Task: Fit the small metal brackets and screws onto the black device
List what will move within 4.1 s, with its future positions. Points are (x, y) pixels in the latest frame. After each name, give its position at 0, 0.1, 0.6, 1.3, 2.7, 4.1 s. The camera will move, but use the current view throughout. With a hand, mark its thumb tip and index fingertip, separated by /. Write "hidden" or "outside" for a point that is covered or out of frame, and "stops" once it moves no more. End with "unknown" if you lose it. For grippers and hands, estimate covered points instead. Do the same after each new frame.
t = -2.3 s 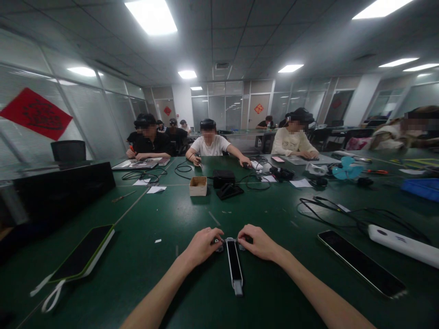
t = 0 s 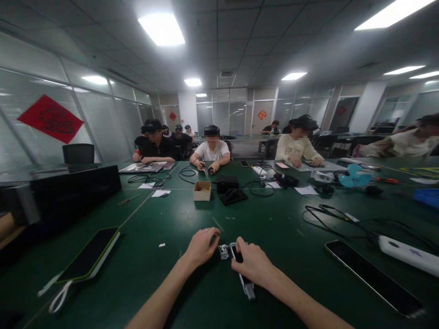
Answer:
black device with white frame: (242, 270) (247, 262) (293, 216) hidden hidden (304, 217)
small metal bracket: (224, 251) (228, 245) (279, 208) hidden hidden (285, 209)
left hand: (218, 238)/(221, 235) (218, 237)/(220, 234) (221, 242)/(223, 239) (220, 244)/(222, 242) stops
right hand: (236, 260)/(238, 254) (241, 252)/(244, 247) (288, 211)/(293, 211) (284, 206)/(285, 204) unknown

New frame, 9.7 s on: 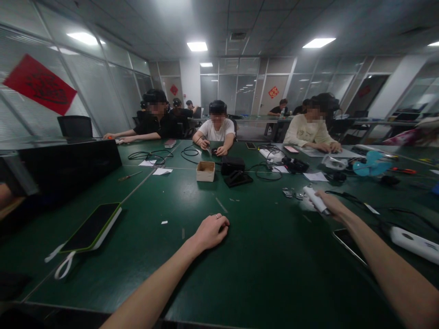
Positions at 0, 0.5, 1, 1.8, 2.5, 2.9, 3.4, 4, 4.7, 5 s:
black device with white frame: (316, 201) (318, 203) (311, 208) (236, 245) stops
small metal bracket: (288, 194) (288, 194) (288, 194) (288, 194) (288, 194) (288, 194) (288, 194) (287, 193) (278, 206) (274, 213)
right hand: (317, 193)/(312, 201) (316, 197)/(312, 201) (305, 197)/(312, 206) (239, 225)/(243, 226) (242, 227)/(239, 225) (248, 217)/(248, 213) (306, 190)/(315, 192) (287, 187)/(293, 185) (268, 202)/(268, 193) (258, 221)/(258, 208)

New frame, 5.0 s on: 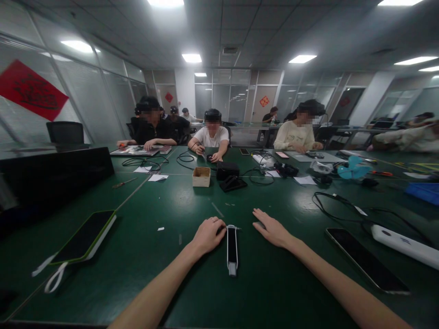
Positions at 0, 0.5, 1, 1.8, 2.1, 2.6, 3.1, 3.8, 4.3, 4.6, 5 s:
small metal bracket: (268, 215) (261, 227) stops
right hand: (254, 224)/(253, 212) (263, 210)/(258, 208) (270, 219)/(266, 220) (269, 216)/(270, 220) (261, 214)/(264, 218) (244, 229)/(242, 231) (243, 229)/(239, 228) (243, 230)/(241, 231) (241, 230)/(241, 232) (241, 232)/(241, 229) (241, 230)/(239, 228)

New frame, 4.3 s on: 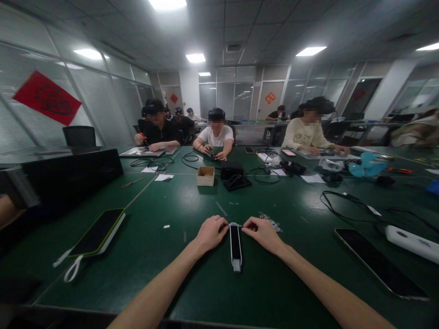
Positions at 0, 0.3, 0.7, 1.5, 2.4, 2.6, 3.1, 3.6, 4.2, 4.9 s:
right hand: (243, 228)/(244, 230) (243, 230)/(243, 227) (244, 228)/(241, 226) (241, 228)/(238, 226) (259, 214)/(255, 209) (272, 211)/(269, 208) (263, 212)/(262, 213) (259, 211)/(261, 213) (262, 207)/(264, 211) (246, 225)/(243, 223)

